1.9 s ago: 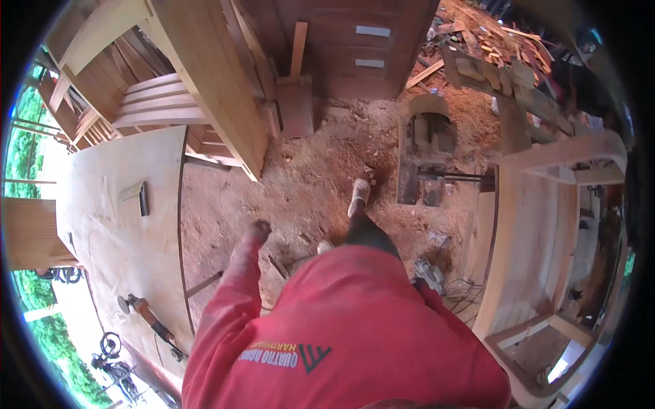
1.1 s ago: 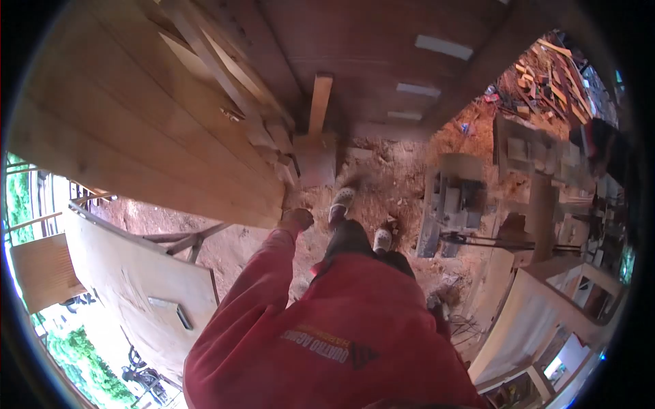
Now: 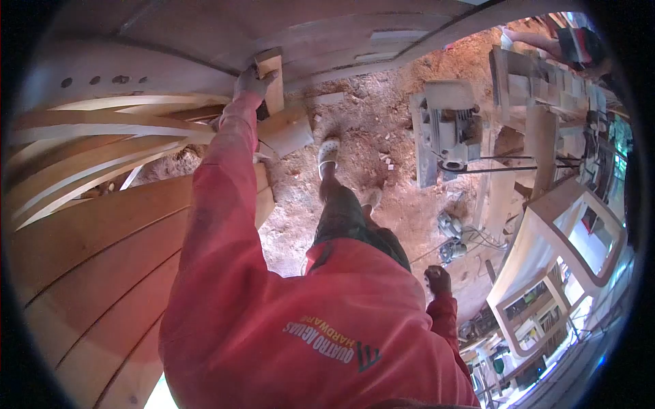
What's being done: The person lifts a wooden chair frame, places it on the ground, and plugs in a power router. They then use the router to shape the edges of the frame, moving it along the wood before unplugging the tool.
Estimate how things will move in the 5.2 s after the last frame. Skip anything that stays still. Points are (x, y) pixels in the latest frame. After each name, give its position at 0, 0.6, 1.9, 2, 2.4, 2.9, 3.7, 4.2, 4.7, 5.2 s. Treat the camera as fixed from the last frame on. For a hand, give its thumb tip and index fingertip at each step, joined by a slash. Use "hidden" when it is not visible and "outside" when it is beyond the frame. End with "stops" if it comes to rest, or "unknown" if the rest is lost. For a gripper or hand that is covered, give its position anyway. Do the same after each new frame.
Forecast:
thick dark brown wooden block: (287, 131) (287, 133) (320, 152) (328, 154) (374, 177) (424, 243) (425, 295) (423, 311) (430, 314) (417, 282)
narrow wooden slat: (272, 82) (354, 204) stops
left hand: (276, 73)/(261, 63) (268, 114)/(257, 102) (327, 181)/(329, 167) (338, 183)/(341, 169) (388, 209)/(395, 198) (424, 276)/(430, 269) (425, 324)/(429, 317) (430, 334)/(432, 331) (438, 329)/(438, 328) (420, 329)/(417, 325)
right hand: (425, 271)/(428, 268) (427, 260)/(430, 256) (390, 302)/(391, 301) (385, 303)/(385, 302) (360, 311)/(356, 308) (342, 321)/(339, 316) (361, 342)/(357, 338) (366, 348)/(364, 346) (383, 360)/(381, 358) (388, 343)/(387, 344)

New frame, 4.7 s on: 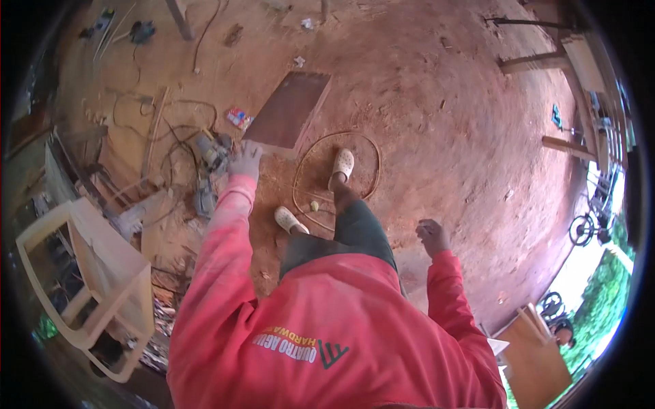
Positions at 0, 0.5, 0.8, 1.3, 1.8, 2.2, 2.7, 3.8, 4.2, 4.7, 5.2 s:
light wooden chair frame: (92, 281) (92, 281) (92, 281) (92, 281) (105, 312) (101, 282) (101, 294) (108, 305) (113, 301) (112, 301) (111, 307)
thick dark brown wooden block: (288, 111) (301, 110) stops
left hand: (253, 161)/(257, 149) (260, 294)/(263, 291) (227, 304)/(233, 297) (205, 314)/(210, 311) (159, 349)/(158, 344) (115, 319)/(117, 314) (131, 346)/(132, 341) (140, 350)/(140, 346) (136, 348)/(136, 344) (136, 350)/(136, 344) (135, 354)/(134, 348)
right hand: (419, 228)/(419, 226) (354, 257)/(356, 261) (290, 231)/(293, 235) (208, 227)/(215, 226) (97, 299)/(101, 295) (98, 289)/(97, 278) (105, 285)/(100, 274) (114, 292)/(109, 285) (117, 287)/(111, 278) (112, 300)/(106, 292) (110, 310)/(105, 300)

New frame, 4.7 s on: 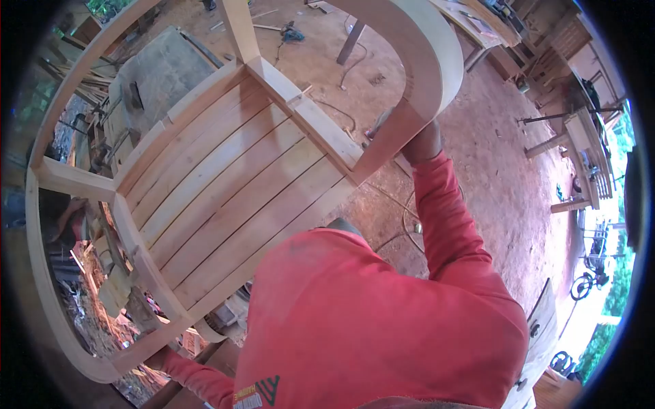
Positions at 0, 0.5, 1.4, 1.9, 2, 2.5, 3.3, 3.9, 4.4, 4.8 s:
light wooden chair frame: (230, 184) (230, 184) (462, 198) (489, 174) (493, 162) (481, 145) (483, 134) (480, 129) stops
left hand: (130, 337)/(134, 330) (124, 342)/(126, 333) (154, 207)/(174, 192) (343, 56)/(340, 53) (369, 47)/(371, 50) (410, 67)/(408, 72) (439, 80)/(434, 83) (435, 79)/(430, 83) (430, 78)/(426, 82) (426, 75)/(421, 79)
right hand: (400, 118)/(389, 105) (418, 114)/(407, 103) (551, 264)/(542, 255) (550, 283)/(546, 272) (550, 277)/(545, 268) (556, 234)/(549, 233) (550, 208)/(543, 211) (549, 197)/(543, 199) (550, 178)/(544, 181) (553, 159)/(545, 164)

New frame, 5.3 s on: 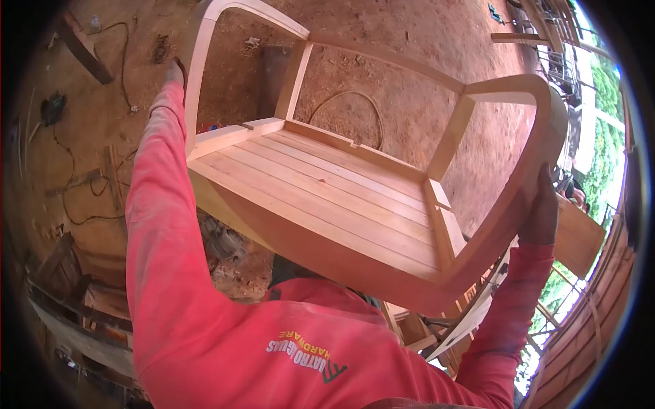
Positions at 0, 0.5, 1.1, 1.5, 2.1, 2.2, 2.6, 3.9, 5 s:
light wooden chair frame: (333, 174) (331, 215) (423, 140) (379, 126) (319, 146) (320, 151) (331, 162) (312, 142) (318, 89)
left hand: (175, 49)/(176, 55) (283, 105)/(298, 88) (422, 194)/(366, 93) (239, 173)/(228, 142) (129, 201)/(160, 192) (123, 210)/(152, 200) (139, 178)/(169, 157) (149, 137)/(168, 133) (172, 71)/(172, 76)
right hand: (548, 167)/(532, 157) (548, 149)/(532, 135) (475, 131)/(478, 130) (458, 114)/(435, 121) (449, 132)/(425, 140) (458, 142)/(431, 148) (476, 157)/(451, 158) (452, 136)/(437, 141) (455, 85)/(446, 104)

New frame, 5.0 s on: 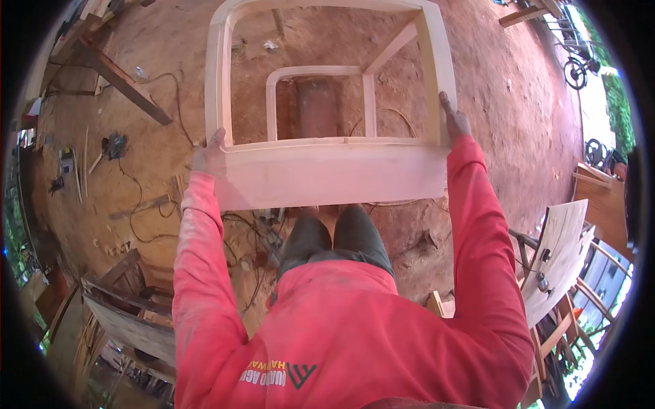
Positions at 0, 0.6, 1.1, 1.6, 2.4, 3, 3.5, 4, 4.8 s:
light wooden chair frame: (325, 128) (332, 125) (338, 124) (338, 156) (341, 145) (339, 140) (337, 138) stops
left hand: (220, 131)/(221, 131) (224, 140)/(220, 125) (226, 149)/(224, 151) (238, 196)/(233, 196) (248, 182)/(240, 187) (240, 172)/(234, 179) (240, 169)/(231, 177) (243, 174)/(229, 182) (241, 240)/(228, 239)
right hand: (441, 94)/(446, 110) (438, 95)/(436, 102) (438, 115)/(436, 113) (447, 145)/(446, 147) (446, 126)/(448, 135) (441, 123)/(444, 131) (440, 120)/(444, 125) (452, 113)/(444, 117) (455, 121)/(454, 124)

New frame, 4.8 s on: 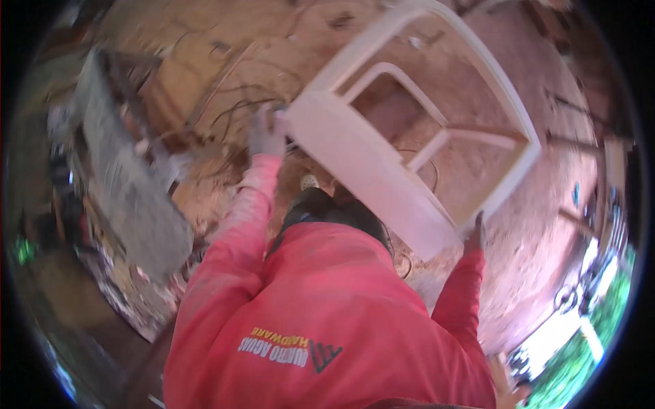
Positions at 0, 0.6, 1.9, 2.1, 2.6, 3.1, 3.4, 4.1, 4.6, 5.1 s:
left hand: (279, 116)/(267, 107) (261, 237)/(259, 230) (355, 47)/(362, 19) (379, 64)/(399, 54) (355, 53)/(381, 46) (346, 64)/(352, 63) (347, 30)/(370, 40) (357, 1)/(357, 0) (272, 50)/(286, 55) (306, 49)/(323, 54)
right hand: (482, 212)/(476, 215) (472, 214)/(490, 223) (404, 171)/(421, 170) (395, 177)/(411, 185) (356, 204)/(356, 211) (199, 133)/(202, 143) (187, 122)/(186, 135) (215, 95)/(214, 99) (208, 74)/(208, 74) (306, 123)/(307, 125)

